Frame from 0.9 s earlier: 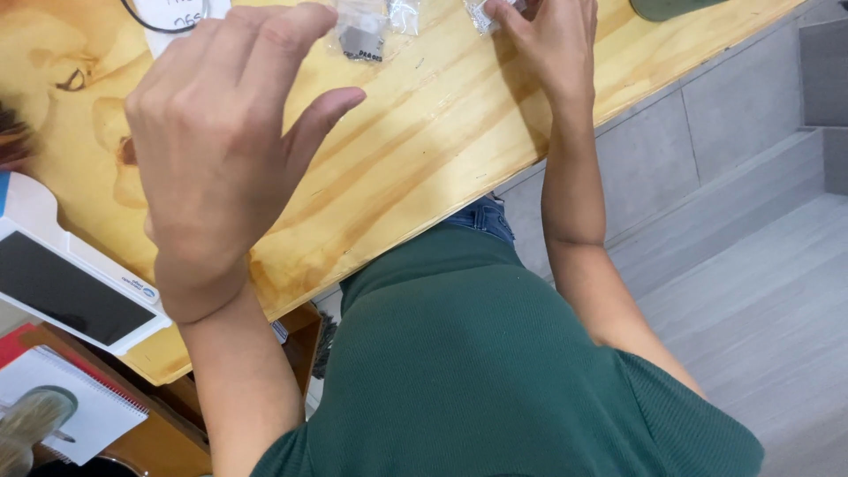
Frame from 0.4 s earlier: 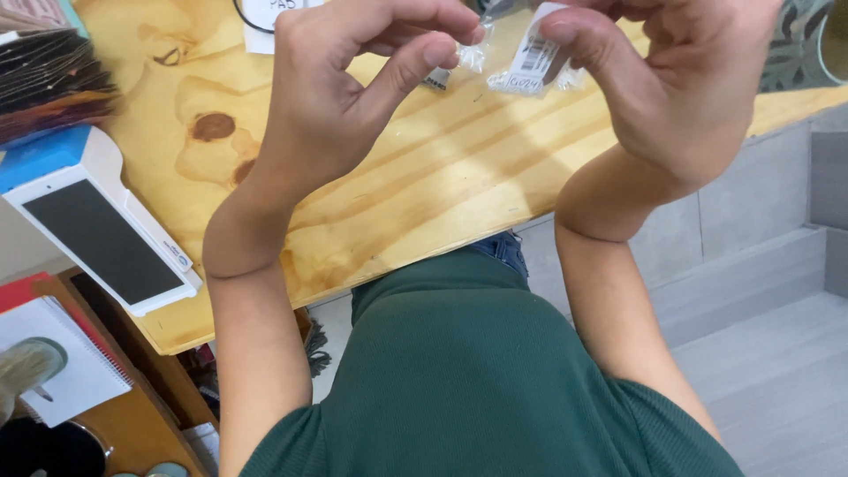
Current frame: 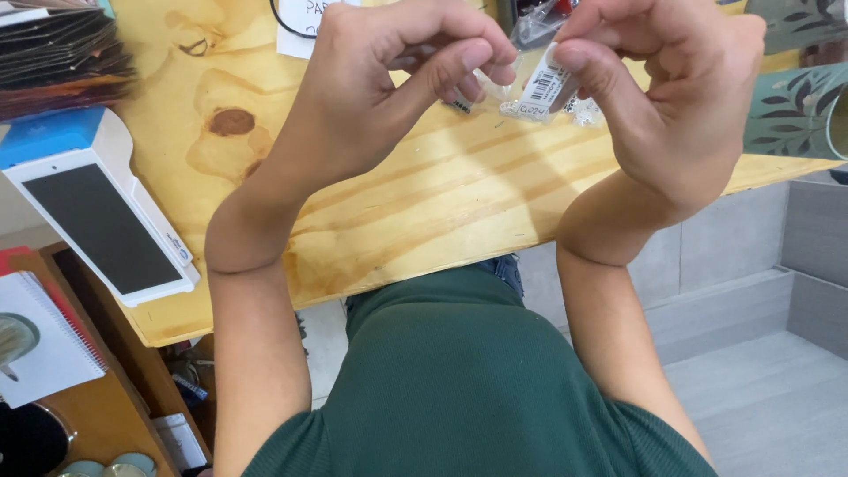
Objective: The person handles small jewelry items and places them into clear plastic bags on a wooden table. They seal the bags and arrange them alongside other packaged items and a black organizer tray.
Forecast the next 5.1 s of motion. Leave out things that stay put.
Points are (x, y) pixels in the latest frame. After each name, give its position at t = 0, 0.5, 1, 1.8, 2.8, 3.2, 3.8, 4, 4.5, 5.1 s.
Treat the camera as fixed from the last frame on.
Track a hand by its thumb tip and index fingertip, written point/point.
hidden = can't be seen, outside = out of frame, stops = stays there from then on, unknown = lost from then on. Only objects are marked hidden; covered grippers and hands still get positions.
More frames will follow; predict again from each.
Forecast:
small clear plastic bag with barcode label: (542, 78) (546, 42) outside outside (528, 36) (527, 13) (500, 35) (493, 43) (471, 69) (488, 24)
thin silver chain: hidden hidden hidden outside (518, 55) (515, 52) hidden hidden hidden hidden
left hand: (490, 41)/(505, 62) (489, 40)/(488, 38) (491, 21)/outside outside (506, 47)/(511, 56) (508, 35)/(515, 17) (485, 23)/(510, 16) (487, 19)/(507, 20) (501, 28)/(512, 54) (514, 28)/(495, 14)
right hand: (556, 32)/(571, 41) (577, 41)/outside outside/(775, 2) outside outside/(577, 15) outside outside/(519, 7) outside/(522, 22) (507, 38)/(521, 48) outside

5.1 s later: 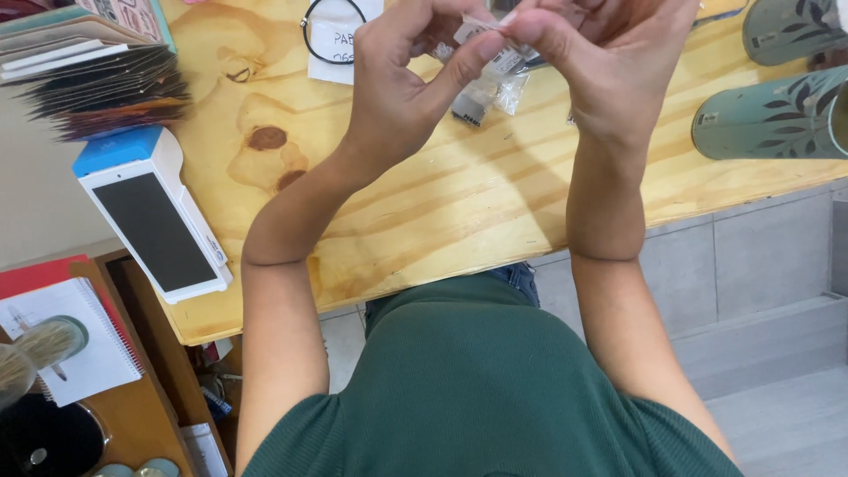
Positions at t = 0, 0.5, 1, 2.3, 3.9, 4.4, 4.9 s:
small clear plastic bag with barcode label: (488, 45) (497, 135) (490, 148) hidden (411, 159) stops
thin silver chain: hidden hidden hidden (491, 158) hidden (490, 38) (473, 35)
left hand: (496, 38)/(481, 28) (481, 160)/(490, 99) (485, 185)/(510, 126) (470, 162)/(489, 130) unknown
right hand: (509, 6)/(546, 9) (495, 117)/(512, 117) (512, 144)/(526, 141) (529, 141)/(537, 121) unknown

